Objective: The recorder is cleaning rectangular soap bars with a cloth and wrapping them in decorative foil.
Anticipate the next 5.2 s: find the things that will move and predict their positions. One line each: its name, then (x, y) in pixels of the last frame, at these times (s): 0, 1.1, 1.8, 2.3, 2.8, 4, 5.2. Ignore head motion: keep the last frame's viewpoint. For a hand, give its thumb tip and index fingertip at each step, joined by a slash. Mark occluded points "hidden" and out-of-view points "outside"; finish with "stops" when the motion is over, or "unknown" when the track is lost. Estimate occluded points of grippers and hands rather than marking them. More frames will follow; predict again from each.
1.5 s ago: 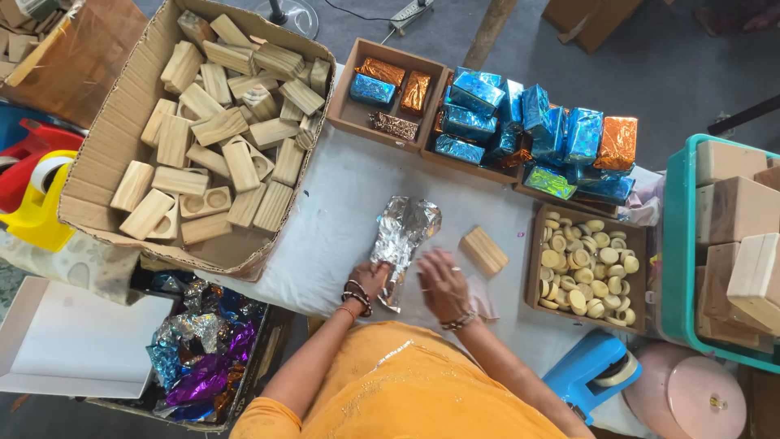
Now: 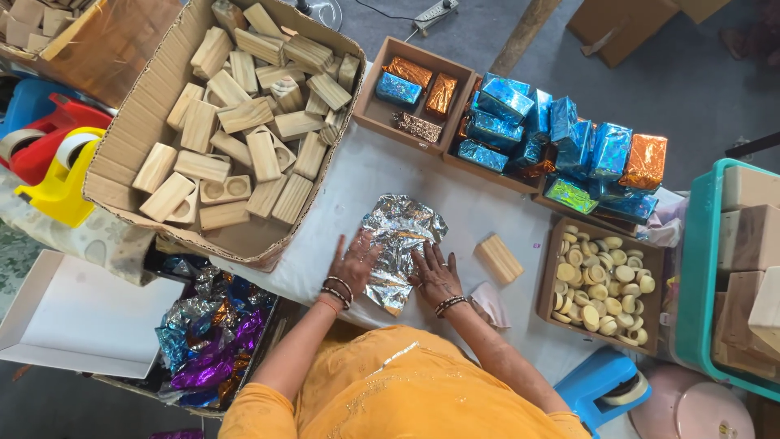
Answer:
blue and silver foil sheet: (400, 250) (413, 260) (416, 248) (415, 245) (414, 263) (416, 259) (411, 233)
rectangular wood-coloured bar: (498, 260) (495, 247) (408, 276) (406, 275) (408, 278) (403, 274) (400, 263)
left hand: (366, 262)/(379, 244) (399, 299)/(406, 282) (407, 287)/(390, 242) (400, 284)/(395, 257) (398, 268)/(396, 259) (392, 286)/(405, 278) (394, 288)/(392, 282)
right hand: (409, 278)/(414, 250) (485, 261)/(484, 244) (415, 285)/(412, 266) (416, 268)/(418, 263) (420, 271)/(419, 263) (411, 282)/(411, 275) (420, 285)/(411, 251)

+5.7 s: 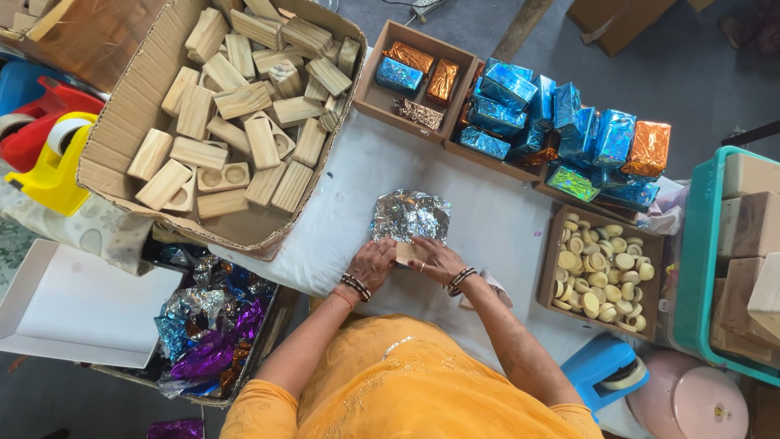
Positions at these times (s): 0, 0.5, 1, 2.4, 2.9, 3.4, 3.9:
left hand: (392, 259)/(393, 250) (398, 256)/(394, 252) (397, 260)/(392, 254) (394, 261)/(404, 256) (393, 261)/(403, 256) (385, 262)/(406, 251) (388, 257)/(407, 239)
right hand: (410, 261)/(412, 237) (416, 250)/(415, 238) (417, 265)/(414, 243) (432, 277)/(437, 251) (421, 267)/(418, 255) (419, 271)/(412, 248) (422, 264)/(415, 240)

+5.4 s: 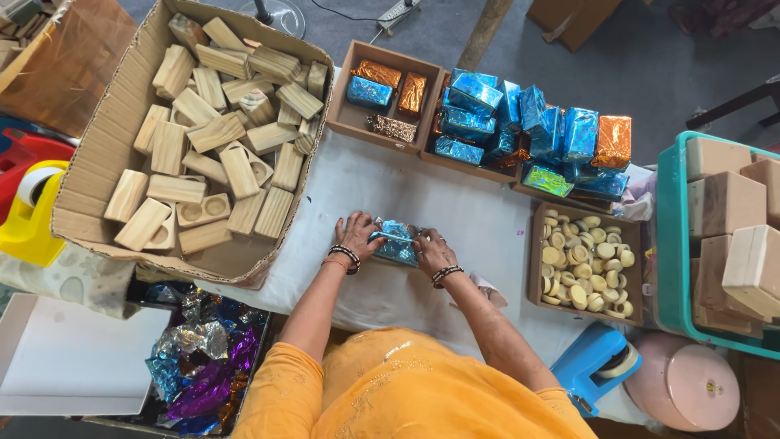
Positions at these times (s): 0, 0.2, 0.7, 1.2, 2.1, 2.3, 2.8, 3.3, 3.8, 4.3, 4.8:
left hand: (384, 243)/(378, 232) (384, 242)/(380, 214) (380, 259)/(389, 237) (383, 262)/(387, 241) (383, 261)/(389, 238) (381, 254)/(390, 236) (383, 243)/(384, 228) (387, 248)/(387, 235) (382, 257)/(387, 240) (390, 257)/(390, 235) (384, 246)/(387, 236)
right hand: (414, 242)/(415, 242) (413, 245)/(415, 233) (402, 268)/(404, 239) (407, 262)/(406, 242) (408, 264)/(405, 245) (413, 259)/(406, 241) (411, 243)/(404, 230) (418, 249)/(404, 235) (411, 259)/(405, 242) (418, 247)/(406, 235) (410, 249)/(405, 237)

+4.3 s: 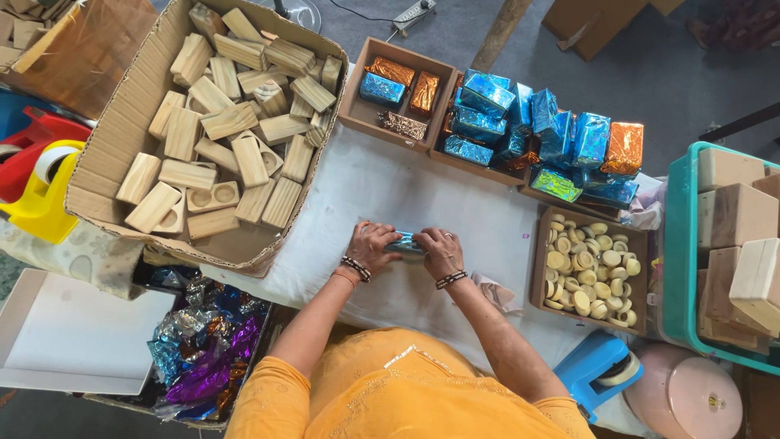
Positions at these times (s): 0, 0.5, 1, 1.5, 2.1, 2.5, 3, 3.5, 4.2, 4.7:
blue and silver foil sheet: (406, 243) (405, 242) (403, 240) (406, 238) (414, 241) (435, 233) (426, 244) (431, 245) (432, 240) (445, 242)
left hand: (398, 257)/(399, 235) (393, 245)/(396, 235) (389, 238)/(393, 224) (394, 242)/(397, 230) (409, 241)/(422, 223) (437, 253)/(415, 219) (419, 260)/(410, 229) (425, 251)/(427, 243) (424, 259)/(416, 220) (417, 261)/(418, 228)
right hand: (426, 247)/(415, 236) (419, 249)/(415, 237) (419, 240)/(416, 225) (425, 241)/(421, 219) (456, 259)/(461, 242) (436, 252)/(448, 234) (438, 260)/(440, 233) (436, 257)/(445, 240) (433, 247)/(448, 224) (462, 234)/(454, 237)

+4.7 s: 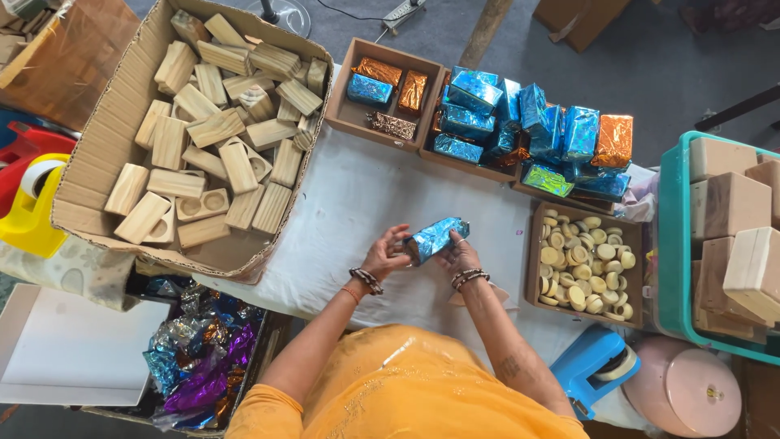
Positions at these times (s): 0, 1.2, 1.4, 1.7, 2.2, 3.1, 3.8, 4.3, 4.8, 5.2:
blue and silver foil sheet: (436, 239) (418, 246) (418, 248) (418, 249) (425, 244) (424, 249) (425, 245) (418, 255) (419, 260) (416, 264)
left hand: (409, 260)/(408, 227) (417, 258)/(404, 234) (413, 258)/(408, 242) (415, 257)/(415, 245) (398, 257)/(389, 228) (412, 271)/(413, 242) (413, 273)/(408, 241) (418, 259)/(411, 232) (419, 260)/(418, 251) (417, 263)/(420, 243)
right hand: (454, 230)/(446, 234) (421, 260)/(434, 237) (425, 259)/(438, 243) (427, 258)/(429, 244) (435, 244)/(444, 224) (442, 239)/(438, 236) (437, 239)/(442, 225) (422, 261)/(431, 237) (420, 269)/(430, 245) (417, 273)/(428, 248)

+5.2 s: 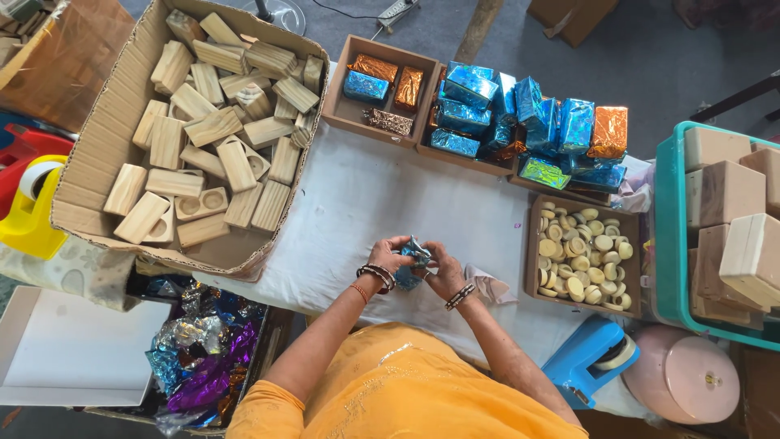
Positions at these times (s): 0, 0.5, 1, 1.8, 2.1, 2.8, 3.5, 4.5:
piece of clear tape: hidden hidden hidden hidden hidden hidden (605, 377) (473, 300)
left hand: (414, 260)/(416, 240) (416, 259)/(415, 253) stops
right hand: (413, 270)/(424, 244) (421, 268)/(435, 247) (428, 267)/(424, 259) (419, 269)/(428, 260) (421, 268)/(427, 259) (567, 337)/(570, 336) (605, 377)/(598, 382) (475, 311)/(477, 300)

